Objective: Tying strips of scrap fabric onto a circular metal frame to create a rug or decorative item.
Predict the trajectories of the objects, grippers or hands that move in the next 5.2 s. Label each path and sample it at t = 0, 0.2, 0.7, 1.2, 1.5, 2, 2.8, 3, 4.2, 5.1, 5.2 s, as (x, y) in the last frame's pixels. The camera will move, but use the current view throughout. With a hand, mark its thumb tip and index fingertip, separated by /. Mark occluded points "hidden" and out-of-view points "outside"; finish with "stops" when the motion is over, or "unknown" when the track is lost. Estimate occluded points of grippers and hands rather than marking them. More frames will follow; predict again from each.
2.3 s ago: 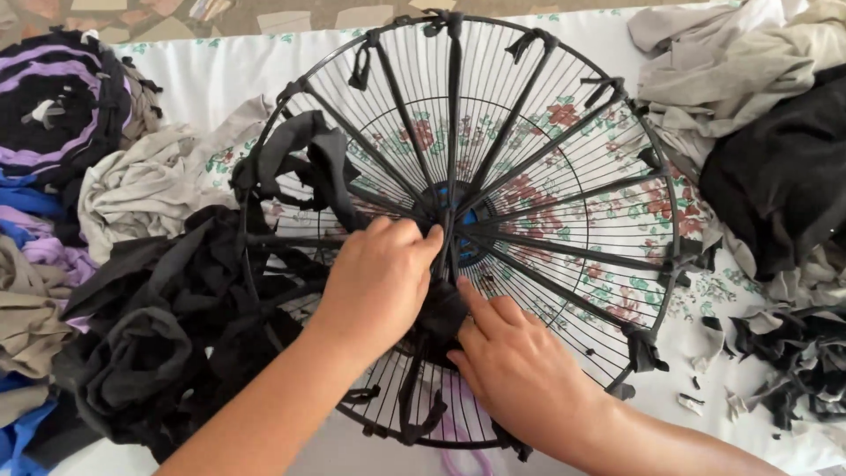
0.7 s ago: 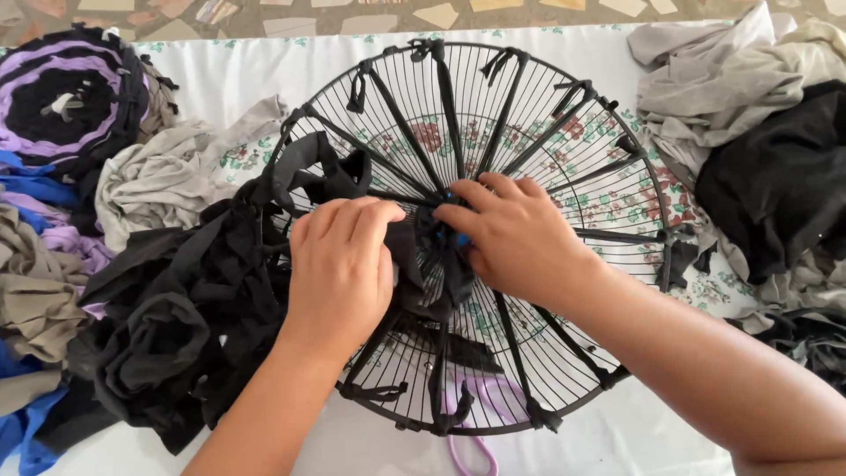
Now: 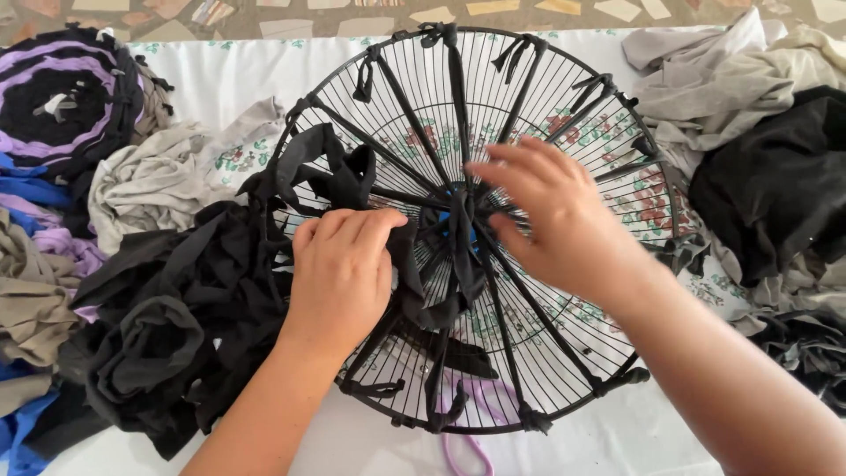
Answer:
round black wire fan guard with fabric spokes: (471, 227) (469, 224) (468, 227) (488, 224) (490, 224) (472, 218) (466, 217) (466, 217) (469, 214) (470, 218) (472, 221)
long black fabric strip: (403, 251) (405, 252) (403, 248) (368, 234) (377, 249) (404, 287) (493, 320) (489, 331) (537, 332) (635, 297) (629, 292)
left hand: (381, 248)/(398, 221) (383, 248)/(401, 220) (384, 261)/(419, 221) (342, 204)/(348, 177) (307, 192)/(311, 145) (289, 203)/(286, 141) (388, 256)/(400, 228) (406, 286)/(427, 254) (435, 237)/(482, 227) (477, 191)/(502, 145) (468, 198)/(477, 131)
right hand: (493, 223)/(472, 164) (478, 255)/(445, 212) (494, 330)/(456, 291) (555, 296)/(540, 281) (482, 434)/(432, 380) (553, 398)/(515, 366) (627, 298)/(593, 284) (555, 364)/(530, 298) (522, 330)/(523, 297) (641, 235)/(665, 216) (648, 239)/(675, 186)

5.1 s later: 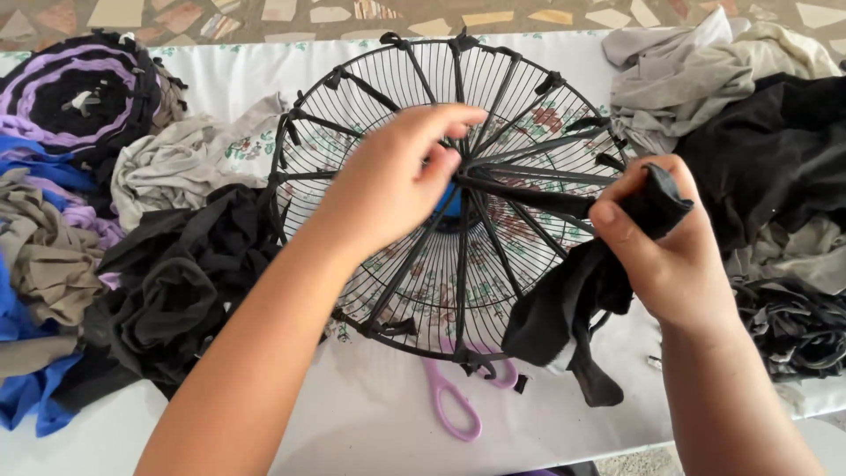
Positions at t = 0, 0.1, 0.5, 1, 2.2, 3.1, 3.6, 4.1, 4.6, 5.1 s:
round black wire fan guard with fabric spokes: (452, 196) (452, 195) (452, 195) (460, 198) (450, 201) (459, 197) (465, 204) (468, 200) (460, 203) (487, 225)
long black fabric strip: (601, 264) (595, 257) (470, 285) (455, 308) (631, 152) (437, 317) (446, 304) (457, 302) (541, 248) (589, 257)
left hand: (458, 172)/(479, 130) (448, 175)/(454, 115) (454, 320)/(469, 261) (423, 295)/(432, 284) (428, 244)/(438, 233) (426, 327)/(429, 295) (412, 296)/(425, 280) (427, 313)/(436, 298) (441, 271)/(439, 269) (464, 290)/(433, 260)
right hand: (605, 208)/(626, 189) (608, 208)/(630, 161) (502, 286)/(493, 245) (471, 305)/(451, 250) (666, 146)/(685, 113) (465, 341)/(433, 294) (487, 335)/(467, 291) (466, 344)/(464, 266) (599, 221)/(599, 206) (665, 170)/(642, 141)

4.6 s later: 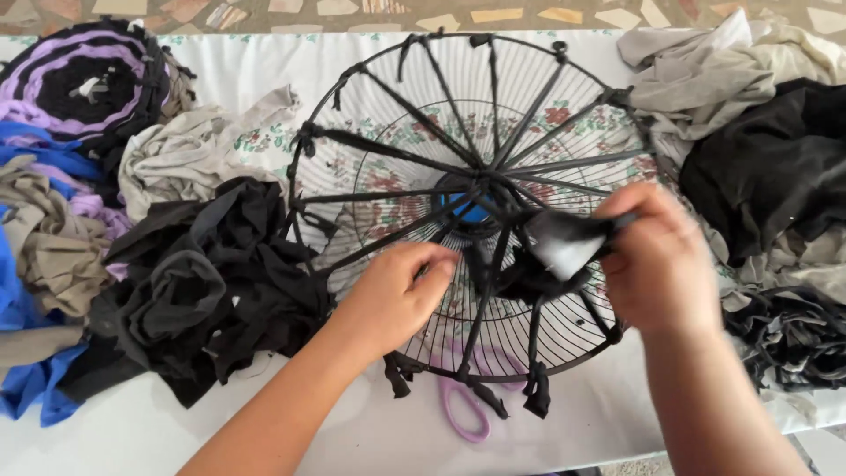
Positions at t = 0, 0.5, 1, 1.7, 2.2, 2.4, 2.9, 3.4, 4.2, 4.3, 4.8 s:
round black wire fan guard with fabric spokes: (473, 202) (501, 226) (497, 230) (495, 227) (497, 223) (474, 199) (460, 194) (450, 190) (460, 207) (454, 203) (452, 206)
long black fabric strip: (555, 251) (604, 261) (571, 258) (622, 264) (616, 268) (625, 228) (545, 230) (443, 281) (680, 163) (642, 175) (495, 277)
left hand: (452, 271)/(449, 269) (476, 292)/(444, 260) (456, 296)/(449, 286) (478, 291)/(463, 255) (463, 319)/(468, 312) (421, 287)/(442, 264) (409, 268)/(419, 245) (438, 326)/(430, 298) (445, 272)/(424, 260) (464, 283)/(441, 256) (514, 346)/(494, 303)
right hand: (617, 225)/(618, 209) (687, 175)/(665, 144) (675, 229)/(653, 210) (667, 232)/(665, 211) (632, 280)/(623, 244) (630, 219)/(622, 200) (505, 200)/(522, 173) (507, 303)/(487, 287) (715, 135)/(742, 111) (674, 156)/(704, 138) (545, 302)/(519, 273)

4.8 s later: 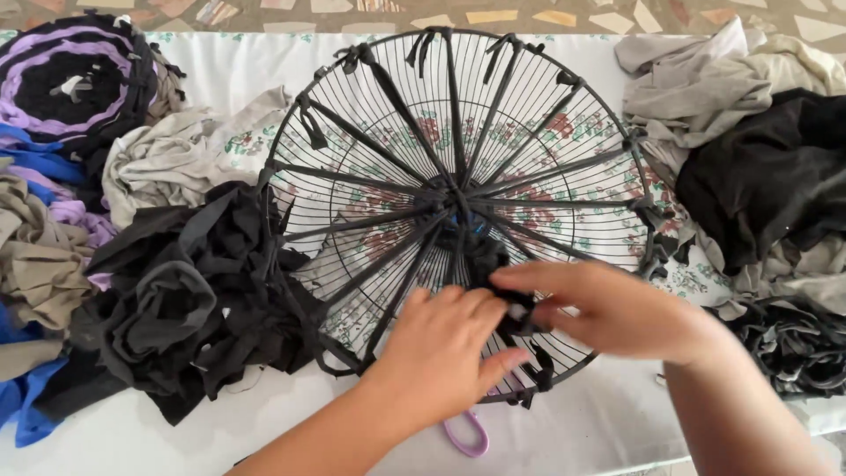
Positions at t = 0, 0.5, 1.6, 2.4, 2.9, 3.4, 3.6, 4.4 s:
round black wire fan guard with fabric spokes: (457, 212) (468, 212) (499, 218) (500, 220) (487, 228) (496, 228) (490, 229) (472, 214)
long black fabric strip: (500, 284) (471, 273) (566, 238) (488, 313) (609, 253) (491, 325) (506, 350) (477, 293)
left hand: (520, 356)/(500, 312) (448, 333)/(497, 317) (447, 276)/(456, 253) (473, 334)/(475, 325) (421, 271)/(406, 249) (433, 289)/(434, 268) (481, 327)/(452, 298) (424, 321)/(458, 293)
right hand: (550, 310)/(524, 281) (501, 318)/(480, 247) (561, 242)/(578, 205) (501, 368)/(492, 276) (616, 264)/(610, 231) (521, 345)/(495, 317) (543, 382)/(490, 326) (508, 302)/(487, 242)

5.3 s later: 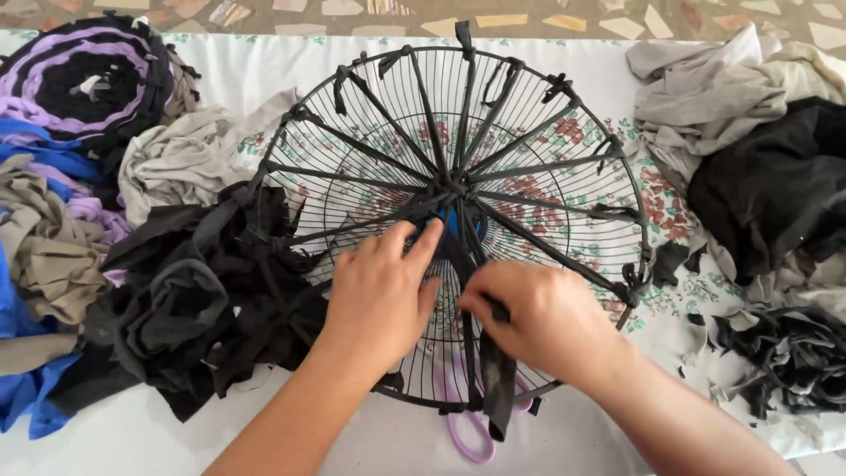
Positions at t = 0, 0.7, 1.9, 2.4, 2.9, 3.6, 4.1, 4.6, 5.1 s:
round black wire fan guard with fabric spokes: (452, 222) (478, 231) (478, 228) (463, 247) (473, 237) stops
long black fabric strip: (489, 317) (603, 272) (490, 329) (603, 282) (590, 339) (554, 328) (533, 256) (447, 329) (463, 331)
left hand: (435, 279)/(429, 226) (454, 273)/(447, 236) (473, 355)/(494, 320) (338, 263)/(382, 236) (472, 242)/(486, 237) (472, 241)/(465, 234) (454, 317)/(465, 280) (452, 299)/(439, 270) (432, 319)/(446, 304)
right hand: (474, 313)/(474, 293) (615, 243)/(615, 225) (537, 347)/(513, 276) (664, 242)/(634, 235) (637, 289)/(612, 309) (520, 294)/(529, 281) (556, 277)/(547, 200) (486, 351)/(459, 317) (529, 324)/(522, 274)

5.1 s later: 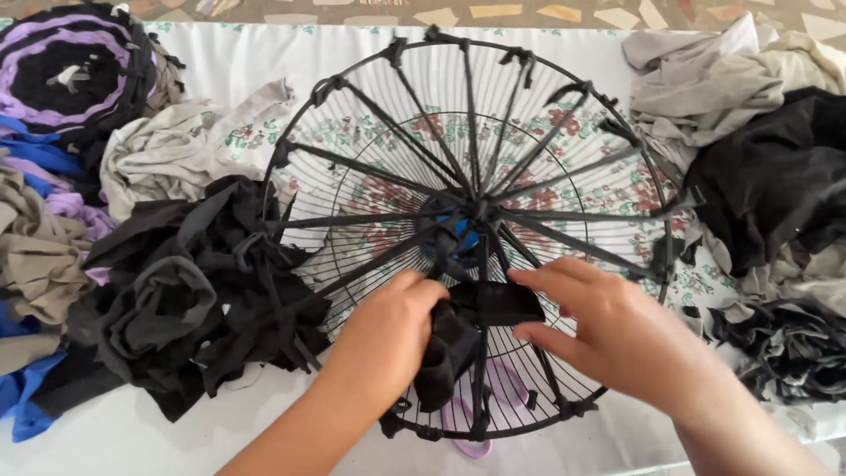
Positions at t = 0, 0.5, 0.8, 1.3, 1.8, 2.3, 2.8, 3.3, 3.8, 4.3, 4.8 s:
round black wire fan guard with fabric spokes: (467, 235) (471, 236) (462, 232) (462, 237) (470, 245) (462, 235) (461, 238) (457, 240) (442, 219) (441, 222) (447, 218)
long black fabric strip: (456, 328) (436, 313) (456, 302) (551, 313) (517, 335) (640, 277) (516, 273) (551, 242) (519, 274) (458, 319) (451, 317)
left hand: (425, 316)/(438, 301) (422, 334)/(428, 321) (484, 371)/(475, 319) (479, 370)/(464, 337) (508, 385)/(486, 347) (459, 344)/(424, 335) (481, 310)/(458, 251) (423, 312)/(440, 257) (438, 291)/(428, 259) (424, 330)/(423, 315) (444, 334)/(420, 321)
right hand: (522, 320)/(515, 269) (515, 355)/(505, 343) (488, 341)/(481, 274) (584, 253)/(557, 255) (512, 372)/(512, 321) (631, 221)/(604, 239) (502, 277)/(498, 236) (537, 236)/(539, 219) (542, 277)/(540, 227) (505, 322)/(472, 299) (480, 334)/(471, 285)

